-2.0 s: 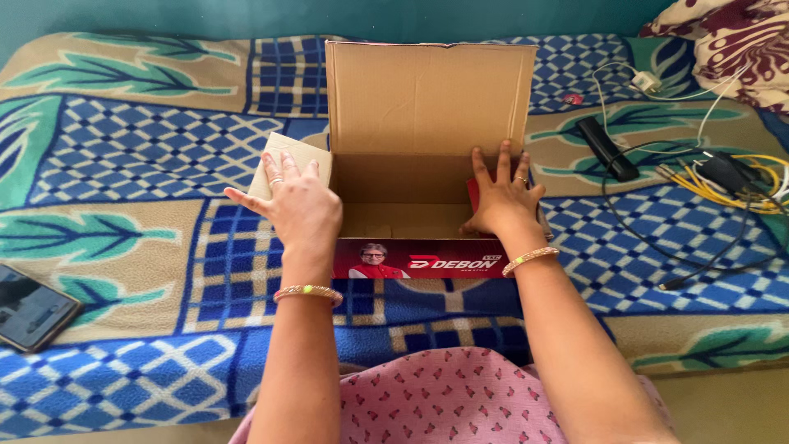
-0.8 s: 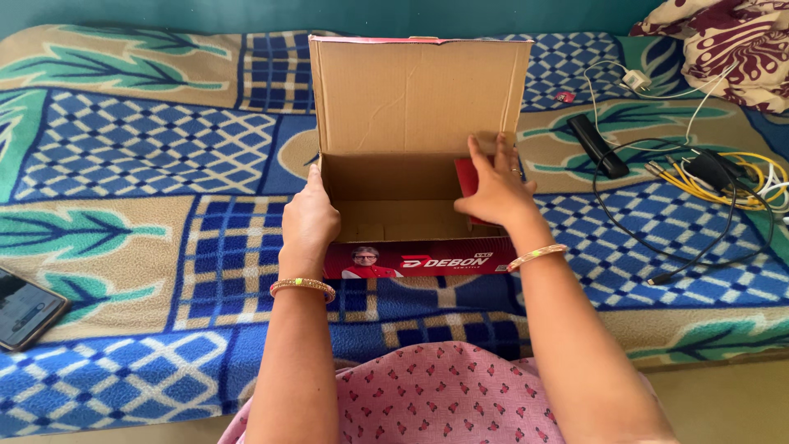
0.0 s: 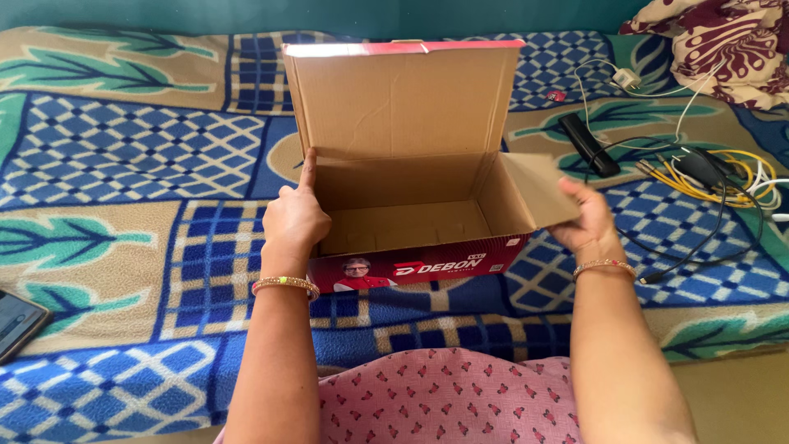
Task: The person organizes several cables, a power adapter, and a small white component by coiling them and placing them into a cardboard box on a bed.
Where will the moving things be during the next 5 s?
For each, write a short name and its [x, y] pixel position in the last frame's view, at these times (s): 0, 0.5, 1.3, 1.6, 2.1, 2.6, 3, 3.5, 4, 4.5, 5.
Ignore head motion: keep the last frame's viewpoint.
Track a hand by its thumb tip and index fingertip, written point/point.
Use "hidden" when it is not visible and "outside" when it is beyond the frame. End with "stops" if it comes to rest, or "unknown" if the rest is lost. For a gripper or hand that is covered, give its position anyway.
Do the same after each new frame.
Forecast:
red cardboard box: [409, 201] [407, 200] [403, 217] [403, 220] [406, 203] [406, 202] [404, 199] stops
black power adapter: [703, 166] [703, 166] [703, 166] [703, 166] [703, 166] [695, 164] [691, 163] [694, 160] [687, 159] [676, 160] [632, 161]
left hand: [313, 216]/[308, 146] [310, 208]/[307, 146] [308, 197]/[307, 159] [307, 197]/[311, 161] [302, 195]/[300, 145] [300, 189]/[310, 155] stops
right hand: [565, 178]/[546, 174] [510, 179]/[503, 174] [475, 182]/[474, 157] [485, 168]/[475, 158] [485, 154]/[501, 123] [681, 144]/[677, 137] [713, 150]/[720, 158] [695, 178]/[700, 175] [691, 178]/[734, 178] [691, 180]/[701, 184] [618, 182]/[656, 170]

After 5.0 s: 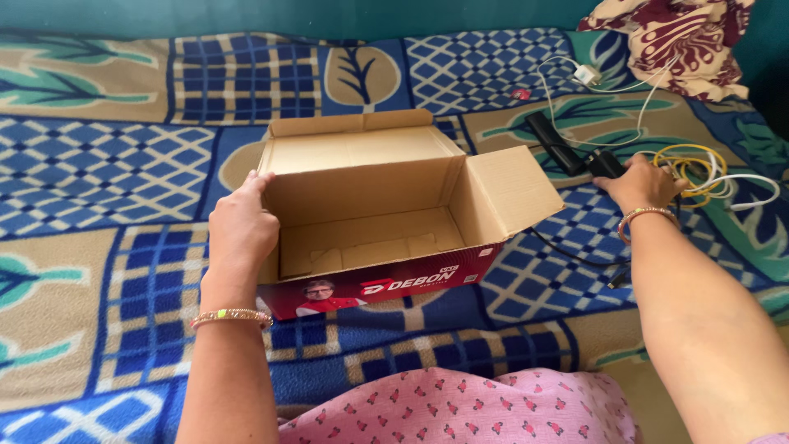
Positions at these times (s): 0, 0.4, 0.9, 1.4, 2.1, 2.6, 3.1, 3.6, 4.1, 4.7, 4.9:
black power adapter: [605, 165] [621, 139] [395, 184] [310, 243] [303, 247] [297, 245] [278, 251] stops
black cable: [589, 258] [589, 258] [589, 258] [589, 258] [589, 258] [589, 258] [589, 258] [627, 248] [608, 235] [493, 96] [489, 229]
left hand: [255, 211]/[269, 172] [255, 214]/[257, 165] [274, 216]/[252, 179] [275, 226]/[257, 188] [262, 178]/[259, 153] [263, 171]/[276, 148] [275, 172]/[285, 157] [273, 167]/[280, 153] [274, 164]/[281, 150] [352, 165]/[354, 155] [401, 148]/[400, 138]
right hand: [592, 185]/[627, 172] [604, 142]/[632, 142] [412, 179]/[405, 152] [317, 241]/[322, 237] [311, 237]/[318, 239] [325, 219]/[318, 233] [450, 96]/[445, 93] [674, 201]/[693, 197] [626, 180]/[634, 184] [488, 92]/[494, 84] [408, 153]/[412, 130]

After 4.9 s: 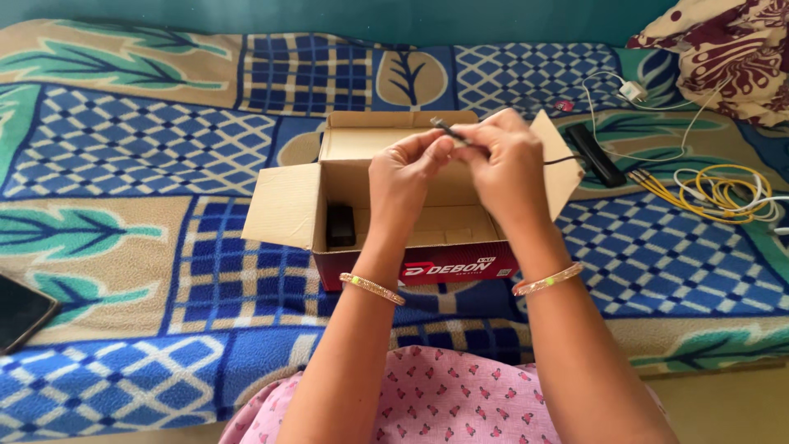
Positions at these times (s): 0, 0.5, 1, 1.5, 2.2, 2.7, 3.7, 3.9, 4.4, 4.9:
black cable: [551, 160] [524, 144] [466, 113] [510, 217] [550, 180] [468, 127] [405, 120] [411, 135] [379, 162] [393, 179]
left hand: [447, 140]/[445, 132] [423, 149]/[424, 160] [402, 151]/[422, 156] [354, 148]/[374, 140] [410, 169]/[421, 201] [378, 151]/[382, 181] [358, 137]/[370, 156] [386, 150]/[398, 171] [356, 113]/[372, 129] [385, 133]/[386, 150]
right hand: [453, 146]/[458, 125] [575, 147]/[578, 133] [500, 128]/[505, 124] [410, 211]/[402, 199] [415, 181]/[426, 174] [544, 117]/[541, 110] [426, 138]/[422, 109] [434, 127]/[431, 114] [390, 188]/[386, 171] [400, 187]/[399, 180]

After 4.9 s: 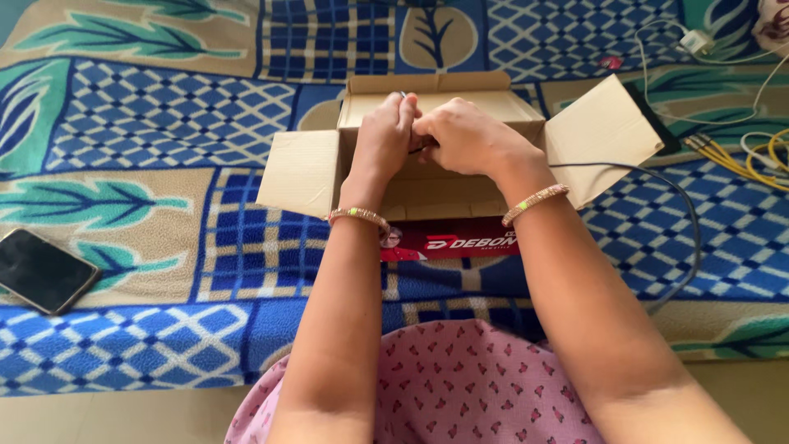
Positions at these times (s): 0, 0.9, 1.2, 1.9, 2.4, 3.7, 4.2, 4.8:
black cable: [415, 144] [423, 156] [406, 130] [419, 132] [423, 145] [430, 152] [424, 132] [386, 124]
left hand: [410, 97]/[411, 116] [420, 122]/[428, 151] [379, 94]/[393, 116] [426, 120]/[437, 129] [408, 104]/[423, 145] [453, 155]/[431, 159] [407, 99]/[418, 126] [355, 100]/[370, 118]
right hand: [426, 155]/[424, 147] [462, 105]/[454, 91] [463, 119]/[440, 97] [428, 158]/[436, 142] [453, 107]/[449, 100] [499, 111]/[490, 111] [484, 99]/[482, 91] [413, 118]/[403, 128]

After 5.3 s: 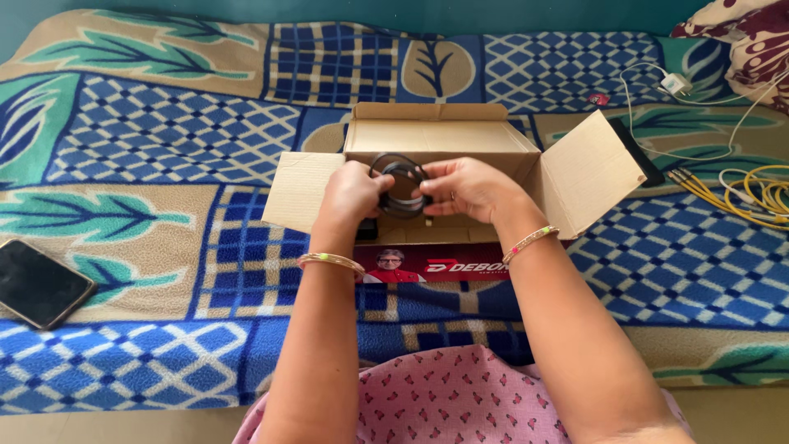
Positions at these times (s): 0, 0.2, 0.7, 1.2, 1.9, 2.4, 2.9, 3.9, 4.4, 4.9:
black cable: [399, 185] [406, 215] [408, 215] [402, 216] [411, 214] [410, 217] [424, 226] stops
thick white cable: [757, 191] [757, 191] [757, 191] [757, 191] [757, 191] [757, 191] [757, 191] [757, 191] outside outside
yellow cable: [752, 199] [752, 199] [752, 199] [752, 199] [752, 199] [752, 199] [752, 199] [775, 187] [736, 198] [696, 206]
left hand: [390, 180]/[382, 188] [399, 200]/[380, 200] [377, 212]/[379, 210] [372, 214]/[381, 205] [377, 209]/[383, 178] [396, 208]/[391, 193] [432, 181]/[425, 176] [465, 199]/[456, 197] [426, 179]/[425, 171] [640, 235]/[654, 222]
right hand: [424, 185]/[413, 180] [426, 209]/[415, 208] [425, 206]/[422, 209] [417, 206]/[420, 212] [430, 191]/[416, 185] [417, 190]/[407, 184] [440, 139]/[428, 132] [701, 200]/[728, 188] [663, 201]/[665, 200] [629, 200]/[634, 195]

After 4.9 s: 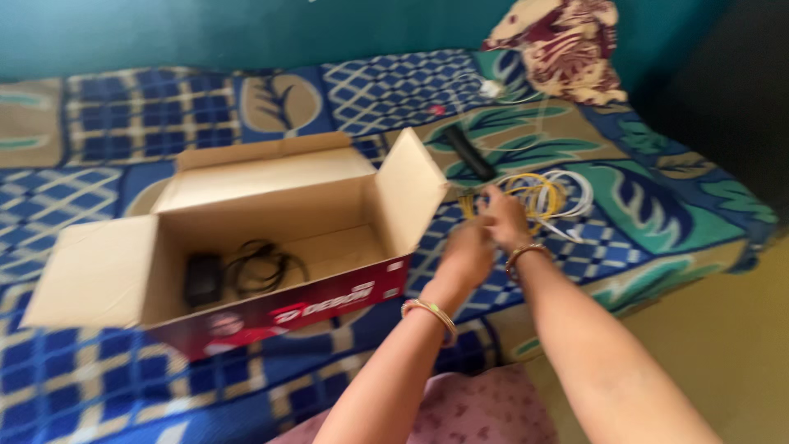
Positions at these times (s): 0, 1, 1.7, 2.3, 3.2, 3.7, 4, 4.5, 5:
thick white cable: [557, 202] [749, 172] [774, 138] [730, 93] [768, 39] outside [671, 40] [589, 71] [486, 63]
yellow cable: [528, 197] [510, 197] [541, 196] [535, 220] [557, 216] [553, 214] [534, 212] [488, 251] [488, 251]
left hand: [486, 235]/[495, 220] [512, 204]/[495, 175] [530, 205]/[532, 182] [586, 185]/[572, 171] [599, 126]/[604, 129] [572, 96]/[581, 98] [553, 63]/[562, 57] [580, 30]/[588, 31] [535, 45]/[549, 38]
right hand: [480, 200]/[484, 195] [535, 173]/[536, 183] [637, 124]/[621, 133] [688, 50]/[659, 76] [734, 28]/[699, 29] [562, 179]/[563, 176] [565, 214]/[561, 202] [541, 171]/[551, 145] [582, 48]/[567, 39]

